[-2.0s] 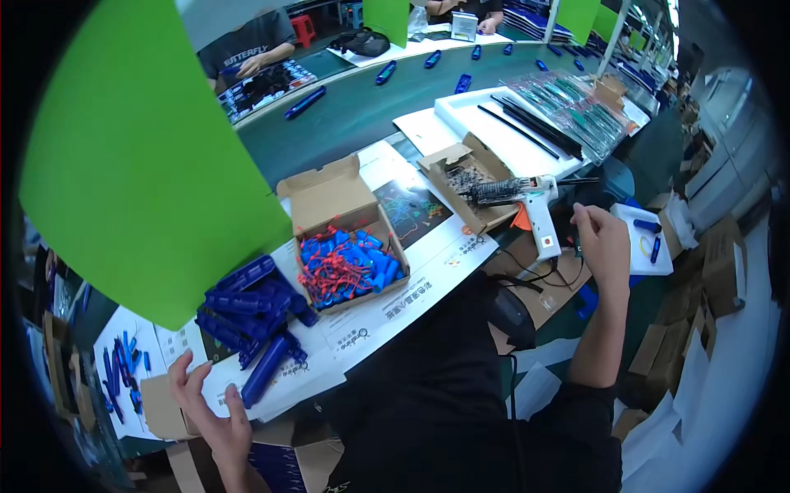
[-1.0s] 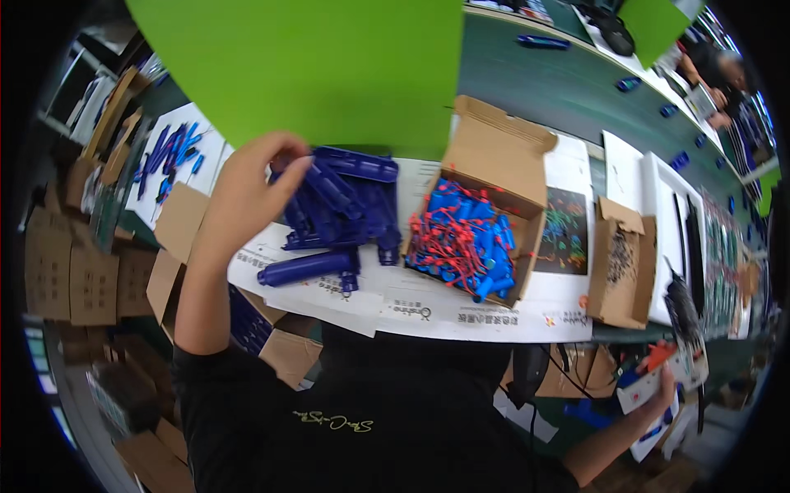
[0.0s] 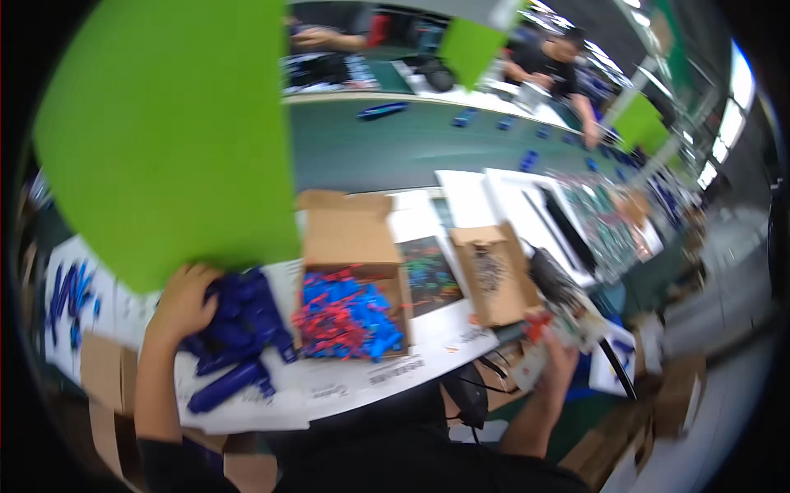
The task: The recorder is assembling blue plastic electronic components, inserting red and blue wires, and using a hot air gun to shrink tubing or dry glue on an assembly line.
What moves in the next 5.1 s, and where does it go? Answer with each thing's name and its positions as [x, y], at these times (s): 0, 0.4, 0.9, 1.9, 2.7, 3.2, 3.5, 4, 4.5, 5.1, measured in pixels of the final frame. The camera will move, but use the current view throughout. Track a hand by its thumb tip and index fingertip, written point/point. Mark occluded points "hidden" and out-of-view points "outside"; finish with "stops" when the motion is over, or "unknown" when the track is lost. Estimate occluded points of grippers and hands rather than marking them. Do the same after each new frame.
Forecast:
white hot glue gun: [570, 311] [561, 303] [574, 287] [570, 290] [438, 326] [445, 345] [442, 310] [446, 317] [443, 322] [547, 251]
dark blue plastic half shell: hidden hidden [139, 368] [263, 371] [283, 320] [271, 312] [291, 319] [294, 316] [304, 326] [193, 325]
left hand: [209, 298]/[217, 276] [199, 278]/[203, 263] [158, 341]/[145, 315] [243, 398]/[260, 329] [267, 335]/[276, 285] [254, 323]/[262, 273] [275, 332]/[279, 281] [280, 332]/[282, 279] [293, 343]/[292, 291] [179, 352]/[188, 293]
right hand: [547, 330]/[555, 309] [538, 328]/[540, 309] [545, 308]/[547, 289] [562, 331]/[549, 288] [428, 379]/[403, 355] [430, 394]/[415, 378] [428, 364]/[419, 348] [440, 369]/[425, 344] [449, 368]/[423, 320] [550, 295]/[525, 258]

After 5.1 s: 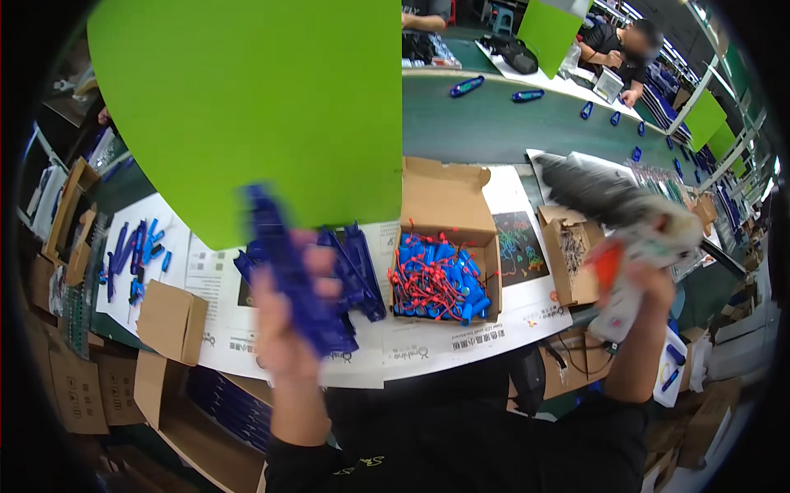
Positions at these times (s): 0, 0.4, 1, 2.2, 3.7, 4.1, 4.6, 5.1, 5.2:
white hot glue gun: [636, 224] [626, 267] [612, 273] stops
dark blue plastic half shell: [290, 271] [301, 301] [309, 314] [285, 319] [425, 296] [420, 295] [438, 298] stops
blue battery with red wire: hidden hidden hidden [509, 242] [466, 296] [473, 285] [463, 309] [448, 285] [449, 286]
left hand: [272, 296]/[287, 240] [282, 317]/[289, 276] [293, 335]/[296, 289] [274, 343]/[280, 290] [452, 323]/[426, 279] [456, 305]/[421, 273] [411, 283]/[433, 266] [421, 288]/[439, 270] [421, 288]/[440, 270]
right hand: [635, 267]/[614, 232] [628, 271]/[621, 273] [581, 256]/[585, 258] [502, 249]/[506, 235] [475, 291]/[468, 265] [492, 287]/[489, 266] [477, 303]/[468, 278] [459, 281]/[455, 261] [458, 282]/[453, 262]

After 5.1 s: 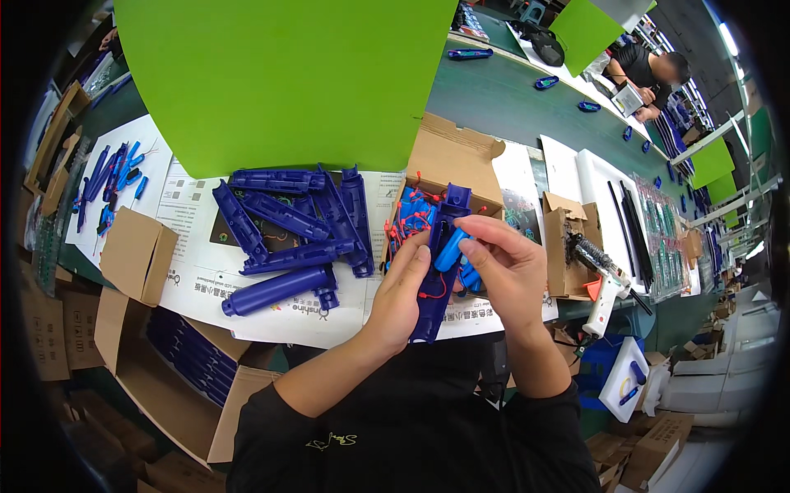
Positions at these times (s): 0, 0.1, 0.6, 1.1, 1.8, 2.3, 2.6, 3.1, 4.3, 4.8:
dark blue plastic half shell: [439, 264] [441, 262] [439, 269] [442, 258] [525, 110] [474, 129] [440, 176] [460, 207] [529, 105] [496, 107]
blue battery with red wire: [452, 249] [453, 250] [443, 258] [440, 260] [535, 107] [483, 128] [445, 186] [455, 198] [533, 101] [520, 102]
left hand: [420, 248]/[440, 232] [421, 247]/[441, 232] [424, 251]/[441, 236] [453, 277]/[449, 247] [296, 282]/[295, 247] [268, 269]/[269, 238] [429, 187]/[415, 121] [475, 219]/[463, 160] [260, 211]/[240, 175] [236, 230]/[249, 217]
right hand: [464, 247]/[464, 224] [463, 247]/[463, 225] [452, 252]/[452, 232] [502, 247]/[489, 214] [542, 83]/[531, 86] [474, 100]/[471, 93] [436, 142]/[427, 118] [472, 166]/[452, 158] [535, 92]/[532, 81] [492, 76]/[494, 73]

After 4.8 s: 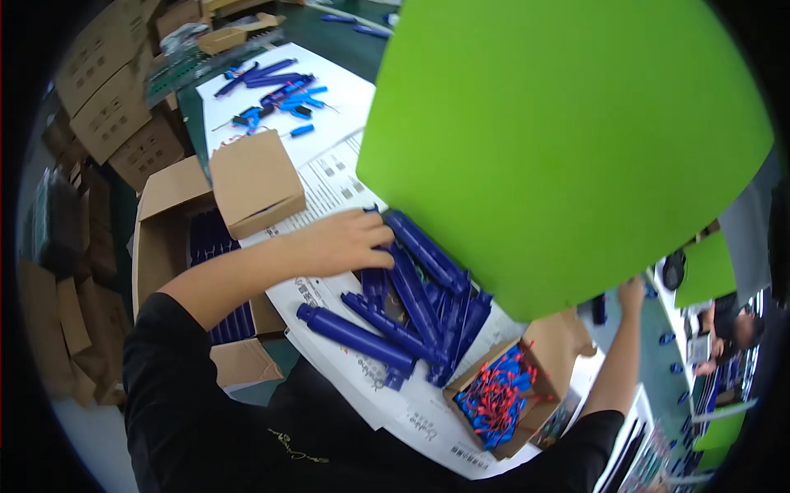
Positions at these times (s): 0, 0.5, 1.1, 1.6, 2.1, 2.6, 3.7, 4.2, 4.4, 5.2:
white hot glue gun: [585, 490] [585, 490] [586, 490] outside [552, 491] [539, 487] outside [528, 491] outside outside
dark blue plastic half shell: [373, 265] [342, 212] [435, 415] [455, 408] [467, 412] [474, 417] [473, 429] [467, 423] [454, 381] [396, 348]
left hand: [370, 257]/[389, 257] [324, 208]/[337, 198] [441, 417]/[458, 397] [454, 384]/[471, 396] [466, 388]/[481, 404] [475, 393]/[487, 406] [474, 409]/[489, 412] [468, 407]/[483, 407] [434, 354]/[461, 350] [387, 317]/[422, 322]
right hand: [628, 279]/[631, 276] outside outside outside outside outside outside outside/[520, 492] outside outside

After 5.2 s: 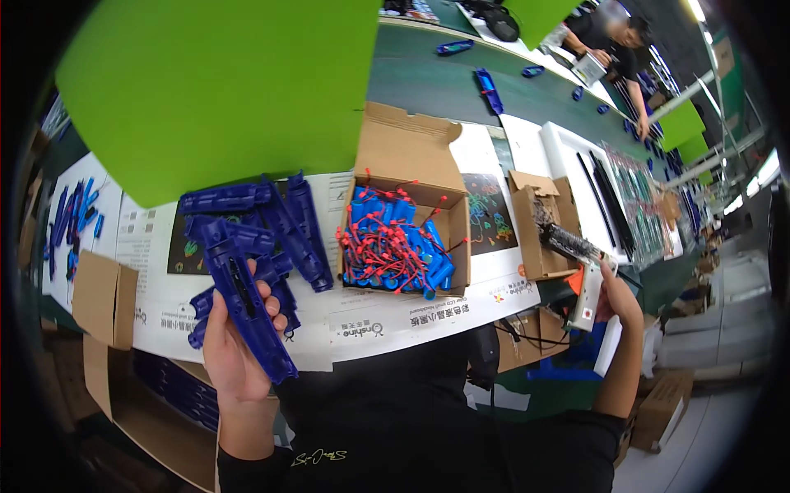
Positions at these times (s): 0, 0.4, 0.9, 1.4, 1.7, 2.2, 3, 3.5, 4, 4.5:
dark blue plastic half shell: [247, 302] [239, 315] [262, 302] [280, 316] [301, 311] [284, 319] [391, 335] [396, 333] [422, 331] [423, 332]
blue battery with red wire: hidden hidden hidden [476, 195] [657, 286] [591, 329] [452, 384] [435, 347] [437, 329] [422, 326]
blue battery with red wire: [433, 233] [433, 233] [433, 233] [441, 217] hidden hidden hidden hidden hidden hidden
left hand: [214, 288]/[247, 261] [207, 304]/[237, 277] [232, 291]/[272, 266] [237, 314]/[275, 288] [262, 298]/[303, 276] [286, 307]/[326, 286] [504, 368]/[500, 349] [485, 371]/[473, 343] [428, 311]/[466, 330] [418, 311]/[453, 328]
right hand: [603, 262]/[593, 298] [600, 268]/[588, 295] [551, 251]/[546, 254] [475, 209]/[482, 200] [647, 277]/[646, 282] [634, 328]/[624, 343] [522, 381]/[548, 353] [509, 356]/[522, 323] [465, 343]/[470, 325] [440, 337]/[448, 318]

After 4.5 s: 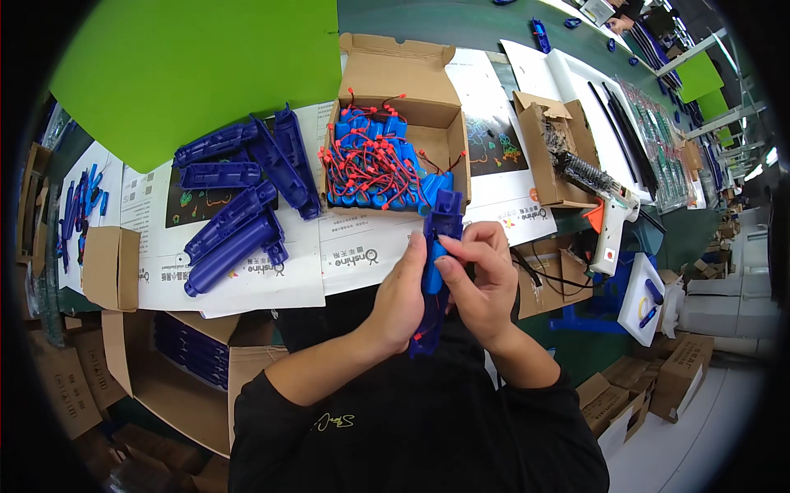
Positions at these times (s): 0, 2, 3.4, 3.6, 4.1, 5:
dark blue plastic half shell: [436, 271] [471, 22] [471, 22] hidden hidden hidden
blue battery with red wire: [434, 265] [467, 15] [467, 15] hidden hidden hidden
right hand: [438, 262]/[446, 239] [470, 398]/[463, 396] [491, 389]/[490, 390] [537, 353]/[534, 354] [535, 348]/[539, 353] [534, 330]/[538, 333]

